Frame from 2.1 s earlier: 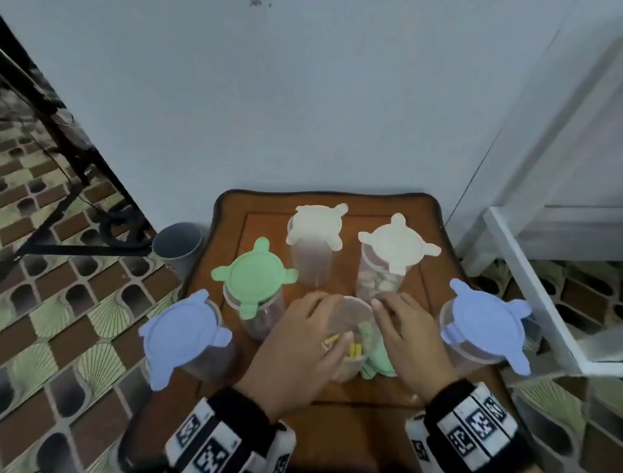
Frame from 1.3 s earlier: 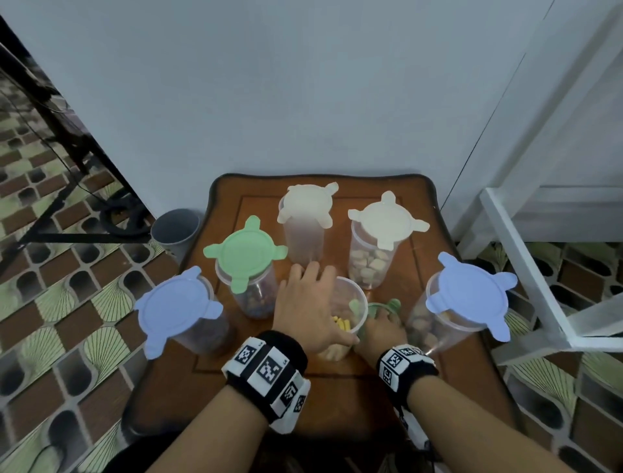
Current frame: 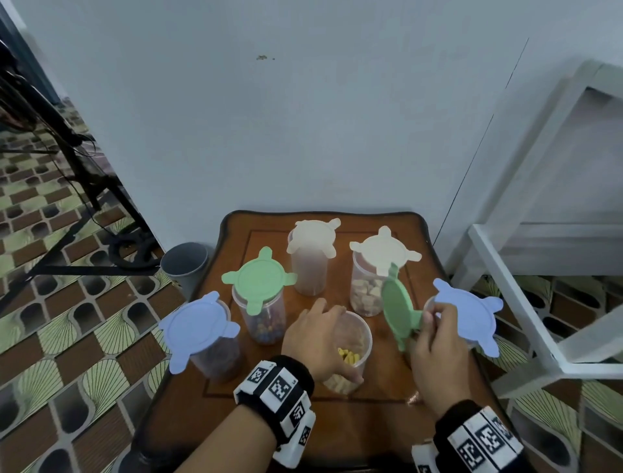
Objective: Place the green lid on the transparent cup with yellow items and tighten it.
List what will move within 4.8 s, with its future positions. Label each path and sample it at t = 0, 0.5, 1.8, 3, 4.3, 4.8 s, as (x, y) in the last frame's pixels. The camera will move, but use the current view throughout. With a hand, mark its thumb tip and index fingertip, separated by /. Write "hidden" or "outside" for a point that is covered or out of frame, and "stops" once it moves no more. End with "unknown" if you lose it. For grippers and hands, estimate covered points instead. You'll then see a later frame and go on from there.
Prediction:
green lid with tabs: (398, 308) (358, 326) (357, 344) (362, 345) (364, 354) (362, 354)
transparent cup with yellow items: (347, 355) (350, 375) (357, 378) (359, 380) (358, 389) (356, 388)
left hand: (366, 380)/(346, 309) (351, 357)/(329, 305) (366, 342)/(340, 307) (349, 330)/(338, 317) (352, 336)/(351, 316) (332, 379)/(356, 341)
right hand: (424, 315)/(422, 318) (400, 301)/(385, 300) (378, 325)/(369, 317) (376, 313)/(371, 315) (371, 349)/(372, 325) (376, 391)/(364, 333)

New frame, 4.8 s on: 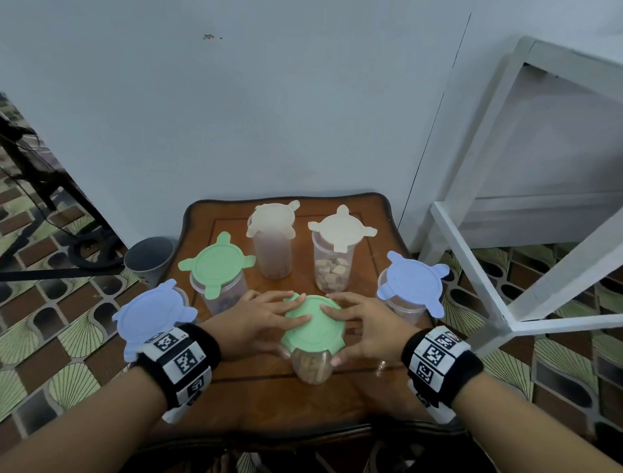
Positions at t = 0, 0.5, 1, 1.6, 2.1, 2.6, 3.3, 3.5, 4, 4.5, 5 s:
green lid with tabs: (313, 325) (311, 326) (311, 325) (307, 325) (305, 324) (306, 325) (305, 327) (305, 326) (305, 330) (304, 336) (299, 335)
transparent cup with yellow items: (312, 359) (312, 361) (310, 361) (306, 360) (305, 358) (305, 359) (305, 363) (305, 363) (305, 367) (305, 374) (300, 374)
left hand: (289, 352)/(312, 315) (294, 350)/(306, 321) (292, 344)/(300, 322) (306, 351)/(299, 306) (308, 323)/(297, 313) (308, 309)/(290, 316) (303, 313)/(290, 299) (314, 320)/(292, 303) (312, 321)/(290, 311) (282, 318)/(287, 311) (280, 373)/(288, 330)
right hand: (330, 359)/(320, 307) (330, 362)/(317, 311) (329, 355)/(315, 305) (323, 357)/(314, 307) (318, 353)/(313, 308) (317, 356)/(313, 307) (318, 322)/(329, 307) (314, 319)/(324, 312) (315, 312)/(331, 316) (307, 317)/(314, 319) (320, 357)/(294, 322)

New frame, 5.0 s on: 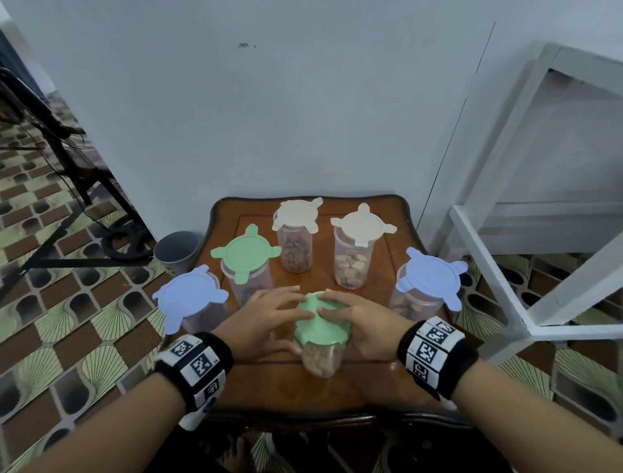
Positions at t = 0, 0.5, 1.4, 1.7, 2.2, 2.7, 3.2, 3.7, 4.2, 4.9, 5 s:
green lid with tabs: (322, 319) (323, 317) (320, 316) (315, 315) (313, 321) (313, 321) (308, 322) (311, 325) (313, 321) (314, 325) (318, 325)
transparent cup with yellow items: (322, 354) (322, 351) (321, 352) (315, 351) (311, 357) (310, 356) (308, 358) (309, 363) (311, 357) (312, 363) (315, 364)
left hand: (305, 351)/(312, 313) (308, 334)/(313, 318) (330, 352)/(312, 332) (293, 333)/(307, 301) (293, 346)/(296, 328) (300, 345)/(284, 339) (299, 364)/(303, 330) (299, 358)/(300, 336) (302, 353)/(300, 334) (276, 342)/(285, 327) (278, 341)/(283, 333)
right hand: (341, 340)/(317, 308) (336, 343)/(322, 314) (359, 328)/(341, 315) (333, 345)/(327, 311) (336, 344)/(319, 313) (329, 342)/(320, 315) (323, 357)/(314, 310) (325, 359)/(316, 318) (323, 357)/(316, 314) (305, 362)/(306, 309) (309, 363)/(311, 309)

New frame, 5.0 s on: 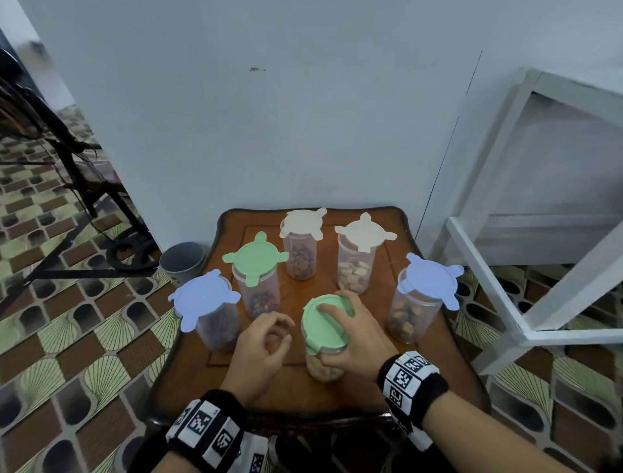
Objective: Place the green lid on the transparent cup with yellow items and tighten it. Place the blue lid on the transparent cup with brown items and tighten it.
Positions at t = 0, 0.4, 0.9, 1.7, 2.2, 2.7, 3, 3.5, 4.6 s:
green lid with tabs: (326, 322) (394, 253) hidden hidden hidden (390, 191) stops
transparent cup with yellow items: (324, 359) (391, 313) hidden hidden hidden (387, 213) stops
blue lid with tabs: (431, 279) (431, 279) (431, 279) (431, 279) (431, 279) (431, 279) (431, 279) (415, 285) (314, 331)
transparent cup with brown items: (412, 314) (412, 314) (412, 314) (412, 314) (412, 314) (412, 314) (412, 314) (405, 321) (313, 369)
left hand: (289, 337)/(294, 329) (299, 362)/(299, 363) unknown
right hand: (319, 357)/(319, 307) (380, 288)/(383, 237) unknown

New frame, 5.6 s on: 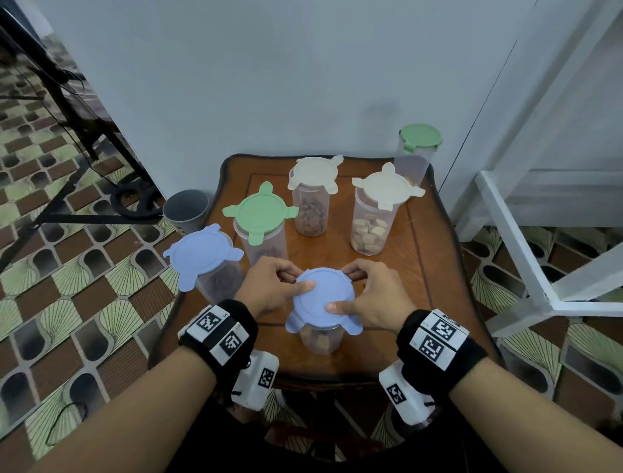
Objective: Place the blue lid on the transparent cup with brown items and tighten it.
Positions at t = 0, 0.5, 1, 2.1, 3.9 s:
blue lid with tabs: (323, 297) (322, 296) (325, 297) (331, 302) (474, 192)
transparent cup with brown items: (321, 335) (322, 332) (324, 333) (329, 339) (455, 231)
left hand: (313, 283)/(306, 281) (311, 284)/(305, 267) (304, 328)/(308, 305) (311, 318)/(313, 305) (258, 381)/(267, 367)
right hand: (324, 306)/(340, 275) (326, 307)/(341, 273) (347, 326)/(343, 306) (350, 330)/(349, 305) (466, 218)/(479, 196)

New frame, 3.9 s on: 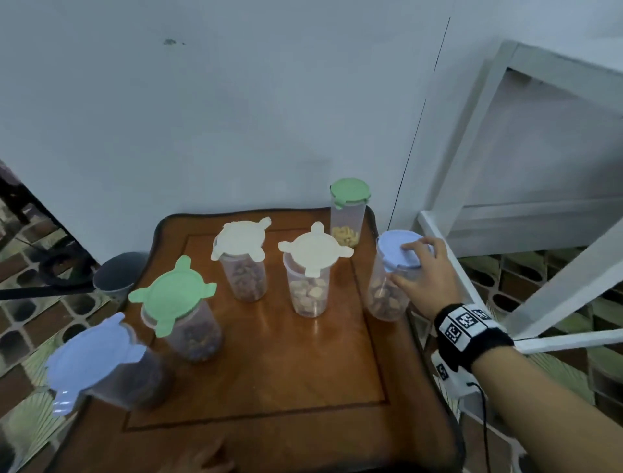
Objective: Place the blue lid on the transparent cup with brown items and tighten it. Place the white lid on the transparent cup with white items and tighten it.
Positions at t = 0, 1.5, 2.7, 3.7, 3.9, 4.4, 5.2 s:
blue lid with tabs: (400, 249) hidden (352, 223) stops
transparent cup with brown items: (390, 287) hidden (349, 254) stops
white lid with tabs: (314, 250) (314, 250) (286, 312) (251, 393) stops
transparent cup with white items: (309, 288) (309, 288) (288, 352) (262, 432) stops

